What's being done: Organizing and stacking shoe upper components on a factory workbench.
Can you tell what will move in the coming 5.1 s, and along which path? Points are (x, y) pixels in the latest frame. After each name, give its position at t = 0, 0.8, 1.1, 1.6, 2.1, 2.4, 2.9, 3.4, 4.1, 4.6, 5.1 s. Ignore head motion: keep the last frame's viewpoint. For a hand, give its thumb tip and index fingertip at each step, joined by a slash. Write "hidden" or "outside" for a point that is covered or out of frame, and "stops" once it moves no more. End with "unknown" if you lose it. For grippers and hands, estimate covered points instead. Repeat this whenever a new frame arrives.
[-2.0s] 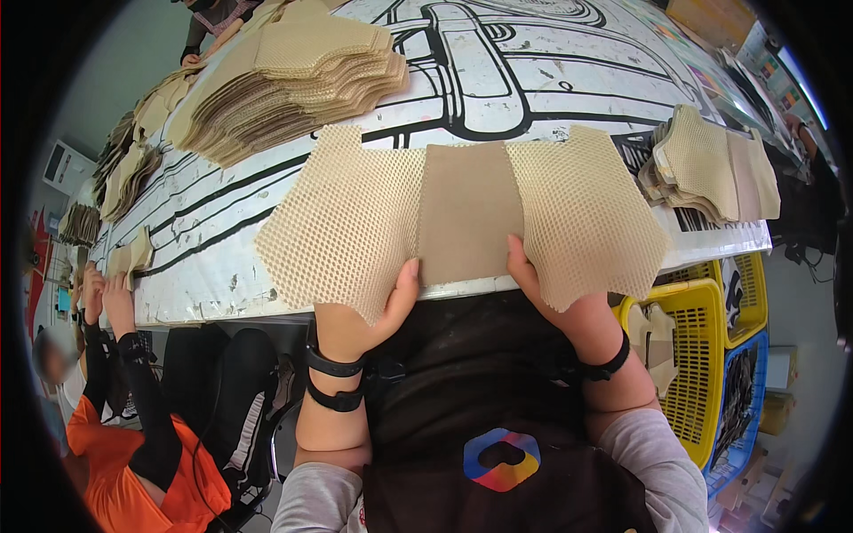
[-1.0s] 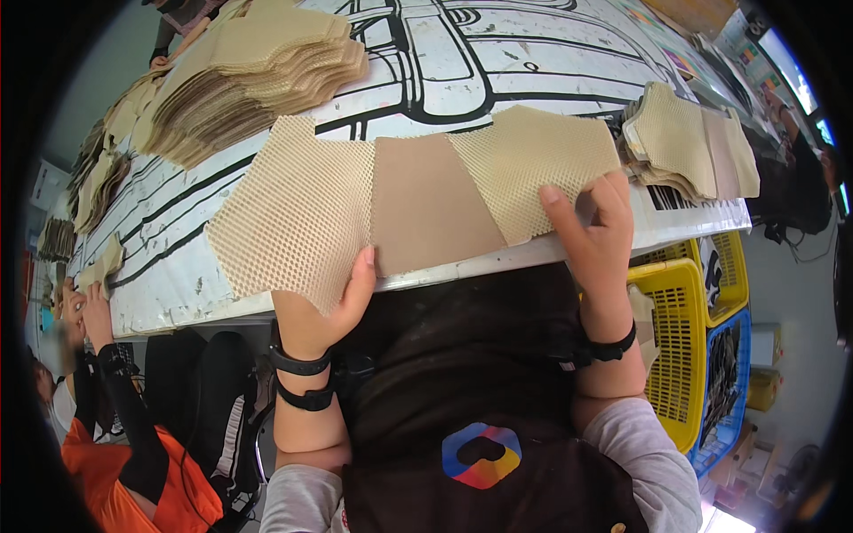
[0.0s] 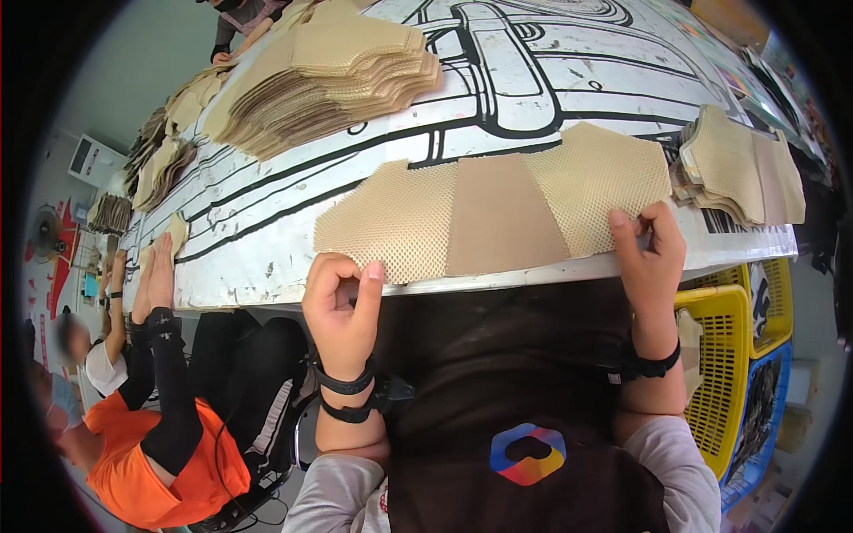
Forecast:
left hand: (377, 268)/(363, 280) (376, 254)/(354, 245) (360, 257)/(350, 249) (381, 255)/(369, 245) (396, 260)/(382, 247) (393, 257)/(388, 248) (393, 254)/(386, 244) (389, 257)/(385, 247) (448, 285)/(443, 255) (521, 296)/(536, 246) (539, 299)/(554, 249)
right hand: (610, 220)/(631, 226) (615, 220)/(636, 205) (626, 228)/(640, 208) (617, 217)/(629, 215) (605, 224)/(635, 211) (612, 225)/(633, 225) (603, 222)/(626, 227) (608, 227)/(626, 201) (604, 246)/(630, 203) (613, 274)/(640, 225) (607, 268)/(629, 278)

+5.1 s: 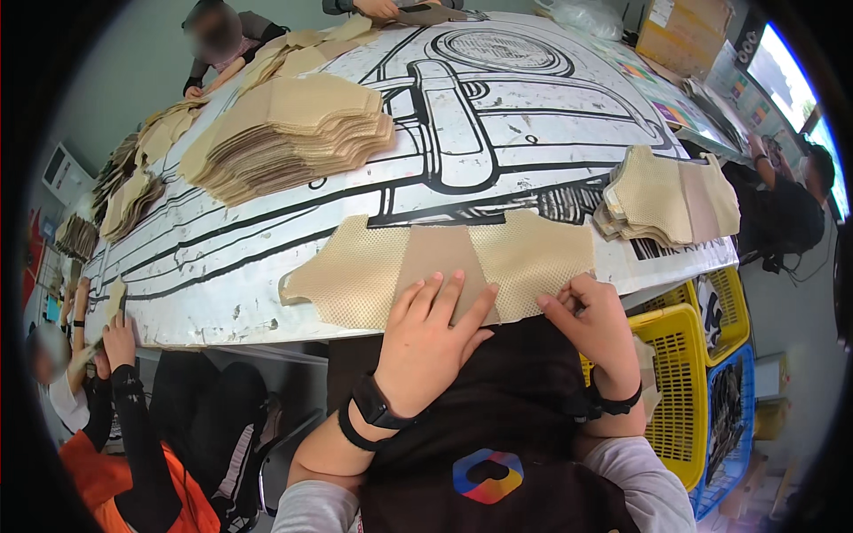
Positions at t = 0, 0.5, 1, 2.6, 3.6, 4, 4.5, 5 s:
left hand: (483, 334)/(493, 288) (509, 342)/(514, 292) (491, 349)/(503, 311) (371, 302)/(383, 279) (348, 300)/(322, 272) (343, 313)/(310, 281) (360, 324)/(321, 293) (372, 316)/(321, 274)
right hand: (543, 301)/(564, 308) (538, 307)/(563, 315) (516, 341)/(522, 327) (394, 328)/(387, 303) (391, 335)/(379, 316) (389, 341)/(376, 313) (399, 357)/(379, 327) (405, 356)/(382, 330)

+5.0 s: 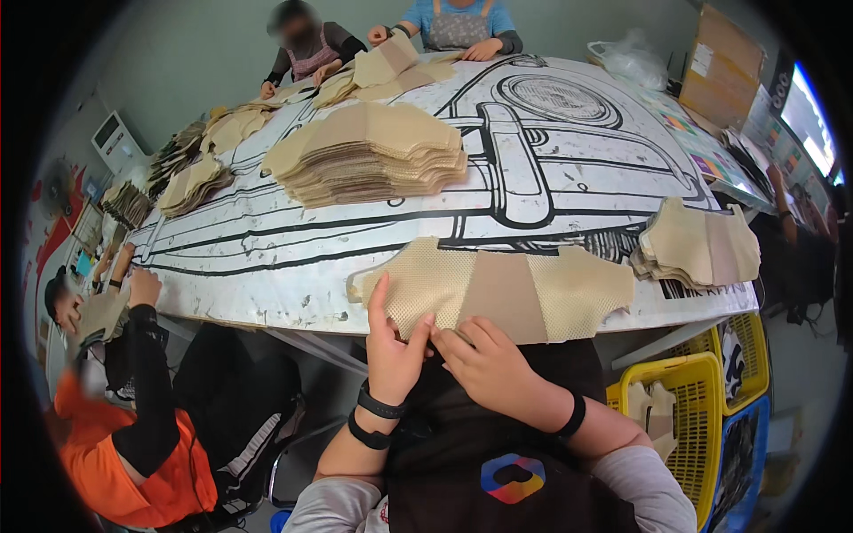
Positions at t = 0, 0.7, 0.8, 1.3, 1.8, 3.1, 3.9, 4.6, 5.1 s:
beige mesh shoe upper with brown center panel: (504, 294) (486, 378) (485, 381) (449, 430) (448, 448) (521, 314) (520, 373) (526, 376) (495, 382)
off-white shoe lining with black strip: (504, 285) (503, 356) (502, 359) (438, 414) (455, 436) (516, 282) (511, 322) (512, 319) (494, 296)
left hand: (435, 322)/(394, 280) (404, 387)/(301, 341) (403, 395)/(343, 326) (405, 399)/(398, 387) (400, 443)/(400, 427) (355, 334)/(381, 299) (499, 384)/(480, 315) (489, 386)/(472, 328) (481, 374)/(461, 308)
right hand: (457, 363)/(442, 335) (484, 401)/(491, 332) (485, 401)/(487, 341) (472, 443)/(458, 395) (483, 454)/(465, 421) (583, 325)/(575, 277) (594, 338)/(668, 292) (588, 351)/(624, 340) (527, 400)/(524, 387)

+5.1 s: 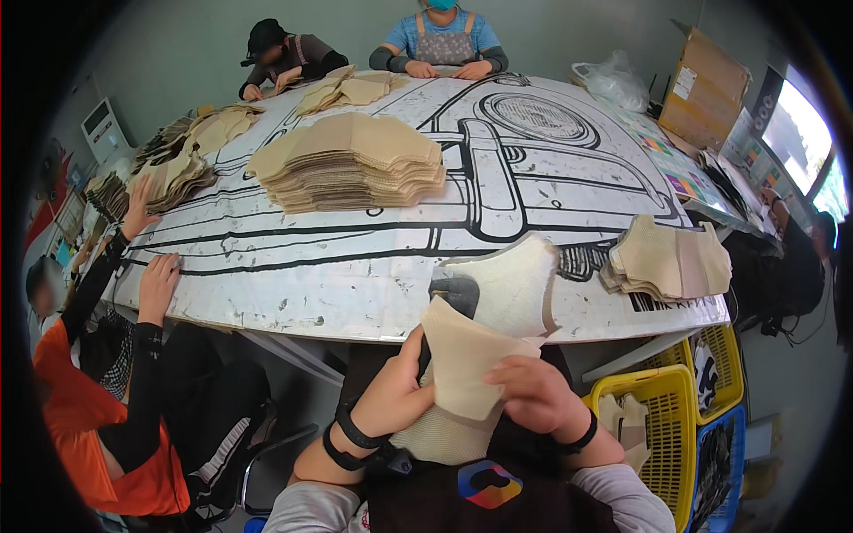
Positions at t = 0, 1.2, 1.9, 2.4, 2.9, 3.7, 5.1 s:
beige mesh shoe upper with brown center panel: (469, 386) (464, 404) (453, 408) (477, 411) (473, 414) (483, 417) (497, 417)
off-white shoe lining with black strip: (469, 304) (473, 324) (468, 326) (506, 336) (501, 334) (525, 355) (529, 381)
left hand: (456, 378)/(437, 314) (451, 386)/(434, 313) (441, 381)/(423, 312) (469, 395)/(469, 322) (462, 394)/(466, 325) (486, 392)/(499, 340) (509, 417)/(525, 376)
right hand: (500, 405)/(498, 391) (498, 398)/(492, 385) (479, 410)/(477, 401) (528, 388)/(518, 364) (516, 390)/(500, 380) (519, 396)/(520, 383) (553, 392)/(592, 383)

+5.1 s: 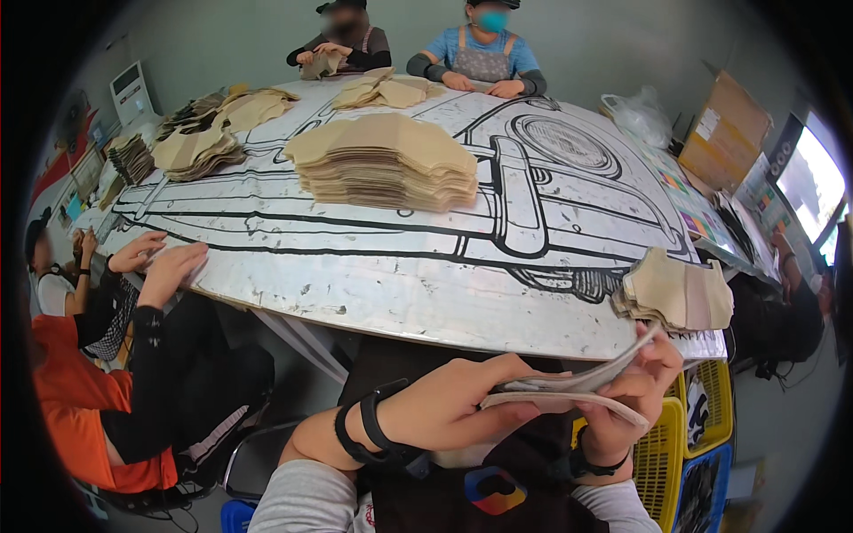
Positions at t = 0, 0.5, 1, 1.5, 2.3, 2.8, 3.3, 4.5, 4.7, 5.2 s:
beige mesh shoe upper with brown center panel: (513, 416) (515, 414) (494, 414) (485, 410) (511, 424) (529, 354) (513, 347) (480, 299) (478, 298) (479, 316)
off-white shoe lining with black strip: (546, 384) (543, 381) (517, 359) (499, 327) (531, 401) (523, 333) (514, 360) (493, 296) stops
left hand: (527, 415)/(543, 379) (491, 407)/(496, 380) (462, 373)/(473, 350) (438, 357)/(449, 331) (494, 419)/(519, 367) (425, 386)/(440, 326) (380, 358)/(363, 343) (471, 303)/(472, 274) (469, 313)/(469, 283) (477, 315)/(475, 293)
right hand: (568, 396)/(602, 391) (548, 445)/(567, 369) (545, 403)/(539, 379) (537, 369)/(521, 356) (563, 423)/(561, 406) (645, 319)/(635, 300) (650, 361)/(643, 354) (485, 301)/(494, 275) (481, 311)/(494, 283) (491, 324)/(498, 297)

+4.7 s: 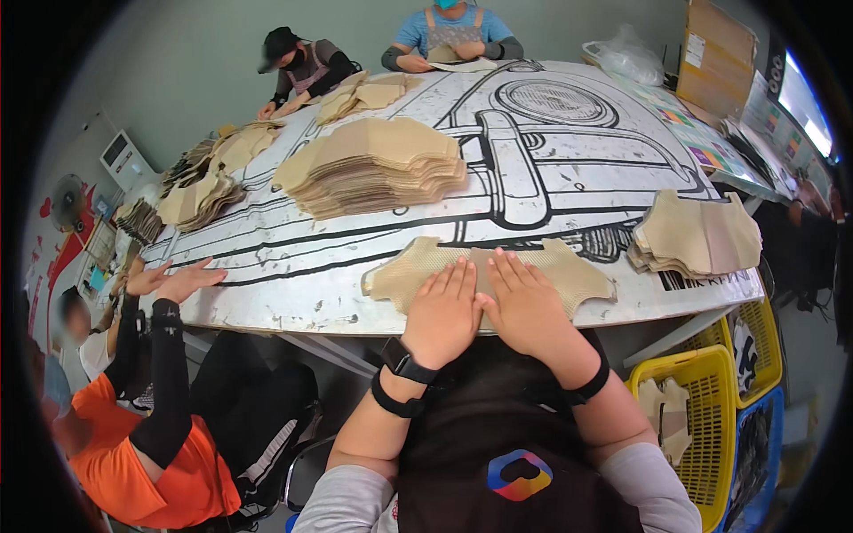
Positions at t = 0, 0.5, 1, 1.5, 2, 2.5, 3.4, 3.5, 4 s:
beige mesh shoe upper with brown center panel: (484, 282) (489, 300) (496, 308) (494, 307) (494, 308) (492, 306) (806, 295) (824, 303) (718, 230)
off-white shoe lining with black strip: (484, 274) (484, 274) (484, 274) (484, 274) (484, 274) (496, 296) (811, 261) (831, 264) (720, 233)
left hand: (477, 299)/(471, 269) (486, 300)/(480, 278) (478, 306)/(472, 275) (435, 311)/(431, 271) (392, 316)/(383, 281) (428, 346)/(450, 332) (398, 463)/(401, 482) (400, 461)/(404, 482) (422, 451)/(416, 469)
right hand: (488, 295)/(497, 264) (503, 306)/(505, 277) (527, 303)/(525, 272) (545, 303)/(542, 270) (592, 290)/(598, 259) (539, 348)/(527, 330) (785, 333)/(801, 315) (804, 335)/(819, 321) (725, 262)/(717, 232)

